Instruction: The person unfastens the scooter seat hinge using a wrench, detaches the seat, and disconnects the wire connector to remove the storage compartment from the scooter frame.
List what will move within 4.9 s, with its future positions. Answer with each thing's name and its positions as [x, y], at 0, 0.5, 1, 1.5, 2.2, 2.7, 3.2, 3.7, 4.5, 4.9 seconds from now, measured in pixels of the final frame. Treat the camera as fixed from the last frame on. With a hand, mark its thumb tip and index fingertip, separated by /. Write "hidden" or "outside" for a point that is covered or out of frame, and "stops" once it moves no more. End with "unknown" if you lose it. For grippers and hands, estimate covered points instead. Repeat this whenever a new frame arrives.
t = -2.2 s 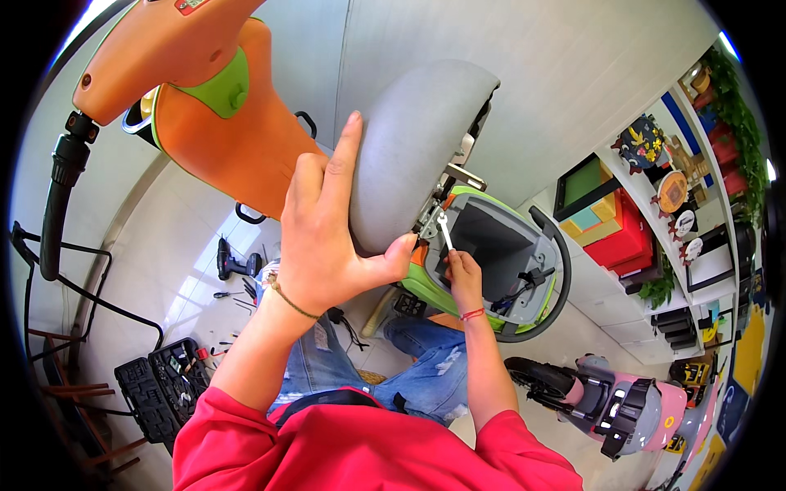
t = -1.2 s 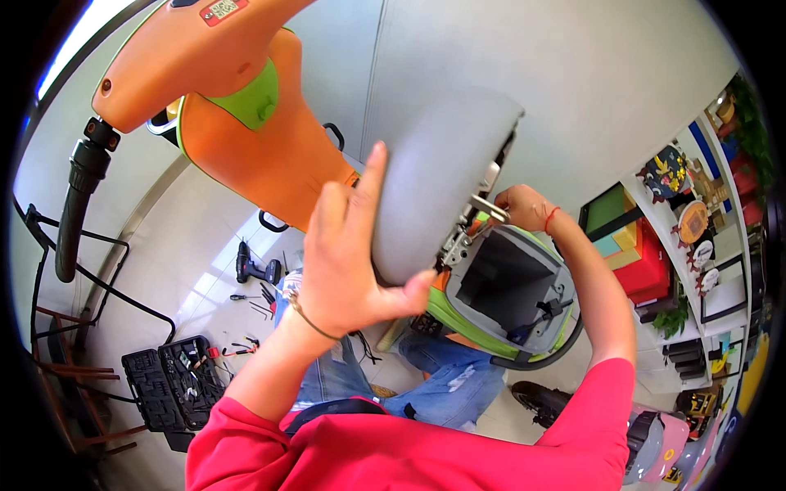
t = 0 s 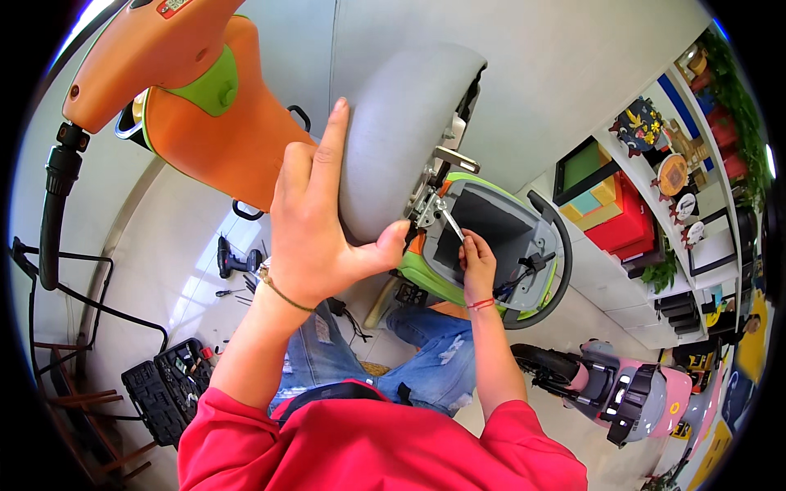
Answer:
silver socket wrench: [452, 223] [445, 227] [445, 229] [443, 226] [454, 226] [461, 226] [453, 227] [467, 209] [461, 226] [451, 223]
right hand: [467, 238]/[460, 232] [460, 244]/[451, 244] [458, 245]/[449, 245] [455, 242]/[445, 243] [459, 159]/[467, 159] [482, 238]/[473, 231] [470, 244]/[463, 235] [485, 206]/[481, 210] [482, 243]/[474, 234] [468, 243]/[460, 237]

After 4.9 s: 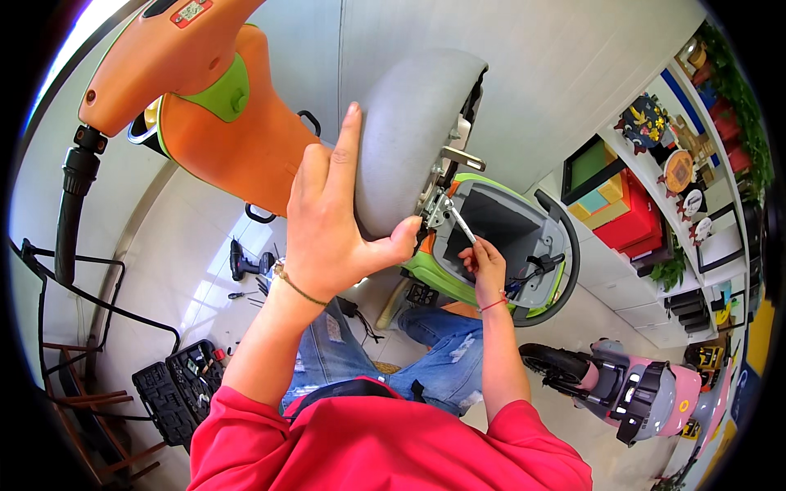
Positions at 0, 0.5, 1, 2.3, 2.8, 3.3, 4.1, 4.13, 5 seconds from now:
gray scooter seat: [415, 137] [421, 141] [412, 135] [419, 135] [404, 128] [397, 128] [424, 133] [431, 134] [346, 171]
silver socket wrench: [462, 223] [478, 168] [497, 237] hidden [454, 196] [458, 195] hidden hidden [440, 198]
left hand: [411, 222]/[352, 109] [423, 228]/[361, 114] [412, 219]/[350, 112] [428, 222]/[360, 113] [406, 215]/[343, 117] [399, 207]/[337, 116] [424, 213]/[375, 120] [429, 214]/[384, 120] [290, 202]/[256, 170]
right hand: [479, 242]/[471, 237] [486, 156]/[486, 155] [526, 198]/[514, 207] [454, 205]/[455, 197] [452, 204]/[460, 195] [450, 206]/[459, 198] [452, 209]/[453, 201] [452, 208]/[453, 201] [439, 204]/[440, 194]

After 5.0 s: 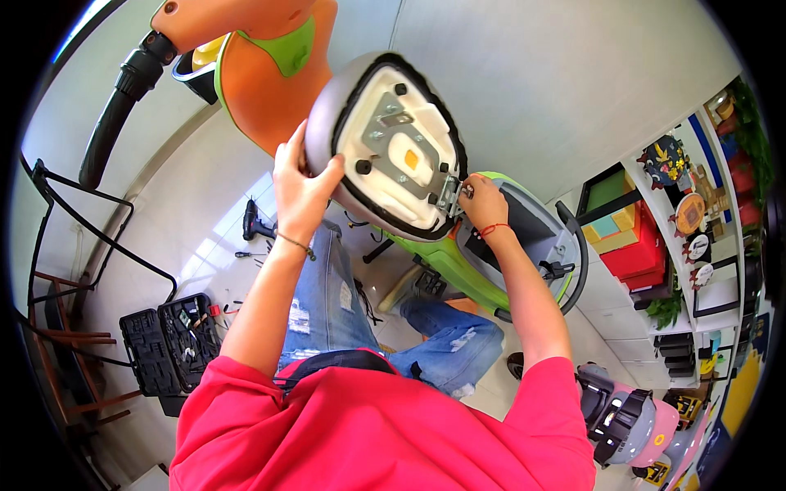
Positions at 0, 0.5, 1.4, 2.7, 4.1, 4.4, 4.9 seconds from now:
gray scooter seat: [391, 145] [326, 212] [302, 246] [300, 243] [314, 242] stops
silver socket wrench: [468, 190] [420, 221] hidden hidden hidden hidden hidden
left hand: [340, 158]/[310, 123] [252, 245]/[245, 227] [222, 286]/[234, 277] [353, 252]/[364, 244] [359, 251]/[356, 246] [358, 252]/[354, 250] [358, 253]/[353, 252]
right hand: [466, 195]/[468, 186] [418, 225]/[421, 218] [357, 288]/[370, 272] [359, 289]/[363, 277] [351, 291]/[360, 278] stops

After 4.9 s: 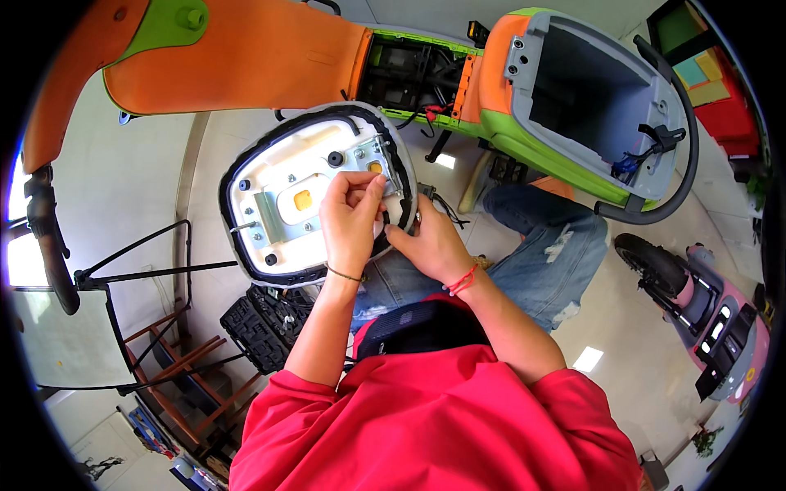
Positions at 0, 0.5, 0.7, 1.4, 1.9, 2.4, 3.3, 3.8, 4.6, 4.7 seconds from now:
gray scooter seat: [316, 194] [314, 193] [317, 191] [262, 202] [258, 241] [285, 244] stops
silver socket wrench: hidden hidden hidden [377, 180] [531, 211] [550, 255] [603, 246] [687, 168] hidden hidden
black wire connector with cable: [661, 137] [661, 137] [661, 137] [661, 137] [661, 137] [661, 137] [661, 137] [661, 137] [647, 112] [642, 109]
left hand: [382, 180]/[377, 180] [385, 190]/[380, 165] [359, 232]/[351, 206] [249, 286]/[264, 262] [263, 268]/[269, 261] [290, 263]/[296, 255] [303, 253]/[305, 248] [324, 217]/[328, 207] [520, 176]/[521, 175] [531, 168]/[531, 168]
right hand: [390, 230]/[401, 205] [389, 229]/[402, 201] [397, 221]/[405, 201] [344, 192]/[347, 191] [507, 209]/[508, 199] [527, 248]/[529, 238] [573, 229]/[574, 221] [678, 159]/[687, 161] [638, 126]/[654, 129] [630, 123]/[643, 124]

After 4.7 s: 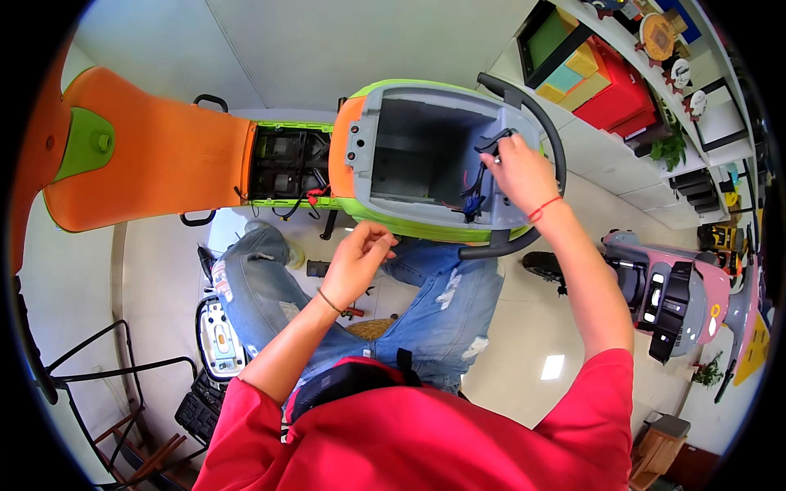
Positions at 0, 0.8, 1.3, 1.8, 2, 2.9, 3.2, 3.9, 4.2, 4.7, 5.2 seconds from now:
silver socket wrench: hidden [534, 197] [549, 201] [565, 205] [570, 188] [488, 189] [479, 192] [512, 131] [498, 153] [514, 142] [523, 171]
gray storage compartment bin: [436, 153] [439, 156] [441, 154] [452, 148] [451, 139] [453, 142] [449, 141] [446, 144] [451, 146] [447, 144] [469, 135]
black wire connector with cable: [494, 145] [469, 162] [469, 162] [469, 162] [469, 162] [505, 153] [505, 152] [499, 158] [492, 157] [485, 155] [494, 185]
left hand: [388, 239]/[391, 237] [375, 191]/[350, 203] [373, 190]/[346, 189] [378, 195]/[355, 204] [379, 182]/[359, 197] [374, 180]/[364, 186] [375, 181]/[363, 190] [378, 182]/[363, 193] [377, 179]/[364, 190] [378, 178]/[369, 177] [383, 165]/[378, 152]
right hand: [485, 163]/[500, 158] [511, 197]/[538, 211] [512, 193]/[531, 203] [546, 184]/[549, 207] [547, 172]/[543, 183] [475, 207]/[467, 201] [472, 208]/[474, 203] [493, 159]/[492, 143] [489, 169]/[504, 156] [492, 173]/[486, 151] [512, 206]/[504, 176]

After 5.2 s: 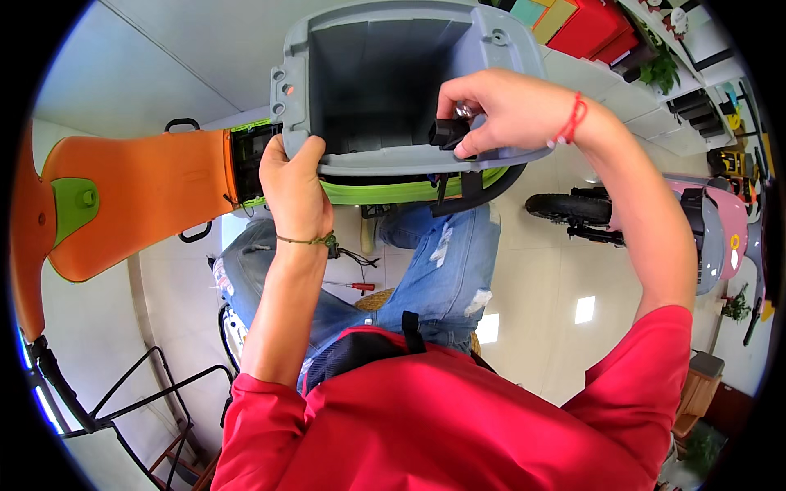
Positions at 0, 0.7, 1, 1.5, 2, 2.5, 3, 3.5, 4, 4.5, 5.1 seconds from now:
silver socket wrench: [465, 110] [483, 153] [494, 150] [455, 131] [466, 144] [470, 144] [476, 152] [472, 158] [549, 242] hidden hidden
gray storage compartment bin: [399, 88] [404, 112] [410, 103] [404, 104] [405, 111] [410, 113] [409, 110] [402, 111] [413, 107] [415, 138] [413, 141]
black wire connector with cable: [448, 133] [464, 168] [469, 157] [457, 156] [466, 167] [471, 177] [471, 173] [468, 173] [469, 220] stops
left hand: [320, 143]/[313, 132] [327, 182]/[314, 155] [329, 163]/[319, 139] [329, 182]/[316, 157] [321, 188]/[309, 154] [329, 198]/[313, 165] [326, 190]/[315, 150] [318, 189]/[308, 152] [323, 181]/[312, 152] [331, 246]/[303, 202] [322, 254]/[318, 230]
right hand: [460, 150]/[448, 121] [475, 167]/[479, 159] [470, 168]/[468, 148] [450, 172]/[449, 153] [463, 183]/[463, 167] [467, 182]/[469, 174] [489, 184]/[470, 163] [479, 185]/[465, 159] [547, 164]/[534, 178] [538, 203]/[532, 177] [539, 225]/[531, 189]

